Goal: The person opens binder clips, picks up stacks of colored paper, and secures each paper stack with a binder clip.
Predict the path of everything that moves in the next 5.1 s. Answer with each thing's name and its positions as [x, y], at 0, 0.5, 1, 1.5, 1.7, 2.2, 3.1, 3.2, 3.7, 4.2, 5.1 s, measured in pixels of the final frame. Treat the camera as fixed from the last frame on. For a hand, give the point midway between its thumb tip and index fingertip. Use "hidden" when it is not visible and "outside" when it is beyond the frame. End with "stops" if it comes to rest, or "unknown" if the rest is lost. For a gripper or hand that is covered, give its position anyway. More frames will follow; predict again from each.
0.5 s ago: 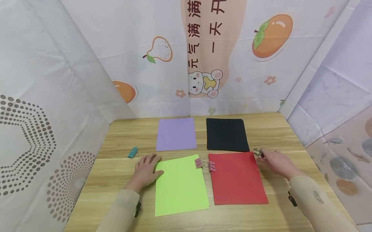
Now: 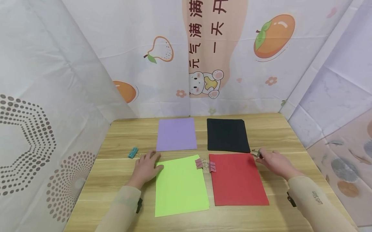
left hand: [160, 161] [165, 151] [168, 151] [166, 154] [165, 154] [163, 152] [163, 148] stops

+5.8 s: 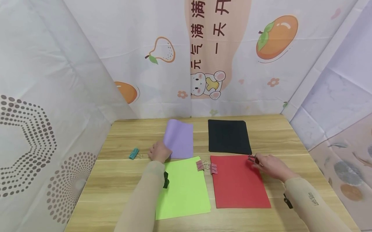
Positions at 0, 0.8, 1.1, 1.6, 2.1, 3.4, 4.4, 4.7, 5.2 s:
purple paper stack: [178, 139] [178, 138] [178, 138] [178, 141] [178, 141] [178, 134] [180, 131] [183, 131] [190, 134]
teal binder clip: [255, 159] [255, 159] [255, 159] [255, 160] [254, 160] [254, 159] [251, 157] [248, 154] [245, 150]
left hand: [164, 151] [163, 151] [163, 151] [157, 148] [156, 149] [156, 144] [159, 143] [162, 143] [169, 145]
right hand: [256, 168] [257, 168] [257, 168] [256, 169] [256, 169] [256, 168] [253, 165] [251, 162] [248, 159]

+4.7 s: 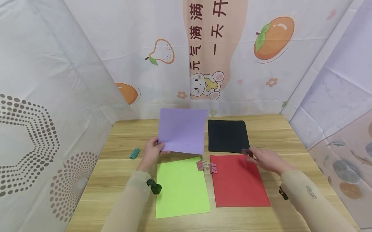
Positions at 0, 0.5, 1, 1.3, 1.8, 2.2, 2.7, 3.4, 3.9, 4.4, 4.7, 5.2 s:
purple paper stack: [183, 131] [190, 134] [196, 140] [198, 141] [201, 145] [202, 146] [204, 148] stops
teal binder clip: [247, 153] [243, 150] [240, 147] [239, 145] [238, 143] [237, 142] [236, 141] [235, 142] [236, 141] [236, 141] [236, 141] [234, 143]
left hand: [162, 143] [169, 144] [173, 148] [175, 149] [178, 151] [179, 152] [180, 152] stops
right hand: [250, 161] [247, 158] [244, 156] [244, 154] [243, 152] [242, 151] [241, 151] [240, 152] stops

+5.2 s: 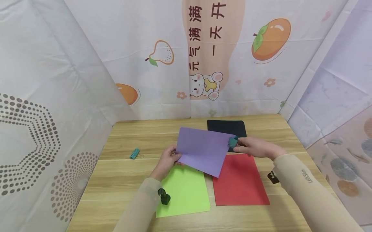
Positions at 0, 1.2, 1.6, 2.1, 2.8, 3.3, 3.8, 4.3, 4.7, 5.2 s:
purple paper stack: [203, 150] [205, 150] [205, 149] [201, 145] [192, 137] [187, 135] [183, 137] stops
teal binder clip: [232, 142] [230, 144] [230, 141] [227, 138] [216, 128] [207, 125] [201, 130] stops
left hand: [180, 155] [182, 154] [182, 153] [179, 153] [173, 150] [168, 149] [164, 149] [163, 148] [161, 149] [164, 151]
right hand: [238, 152] [235, 154] [233, 152] [231, 143] [234, 145] [237, 147] [239, 149] [242, 151] [246, 155] [248, 158]

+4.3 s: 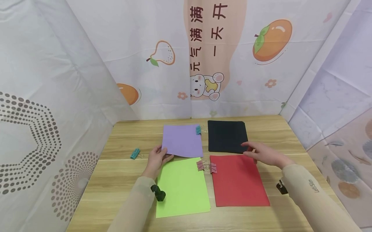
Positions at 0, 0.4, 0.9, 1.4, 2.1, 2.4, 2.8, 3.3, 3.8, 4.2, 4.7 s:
left hand: [163, 148] [161, 150] [165, 151] [166, 154] [165, 158] [163, 159] [157, 160] [149, 159] [148, 158] [149, 155] [143, 151]
right hand: [243, 152] [246, 155] [248, 159] [249, 159] [249, 160] [249, 158] [247, 155] [245, 154] [242, 158] stops

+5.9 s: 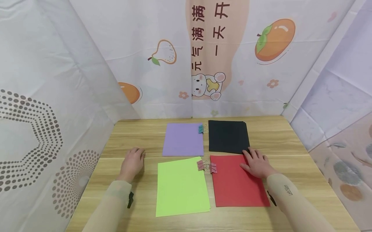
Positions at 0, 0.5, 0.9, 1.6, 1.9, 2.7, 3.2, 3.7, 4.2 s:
left hand: [141, 154] [139, 155] [136, 156] [136, 157] [136, 156] [136, 154] [136, 152] [134, 153] [132, 155]

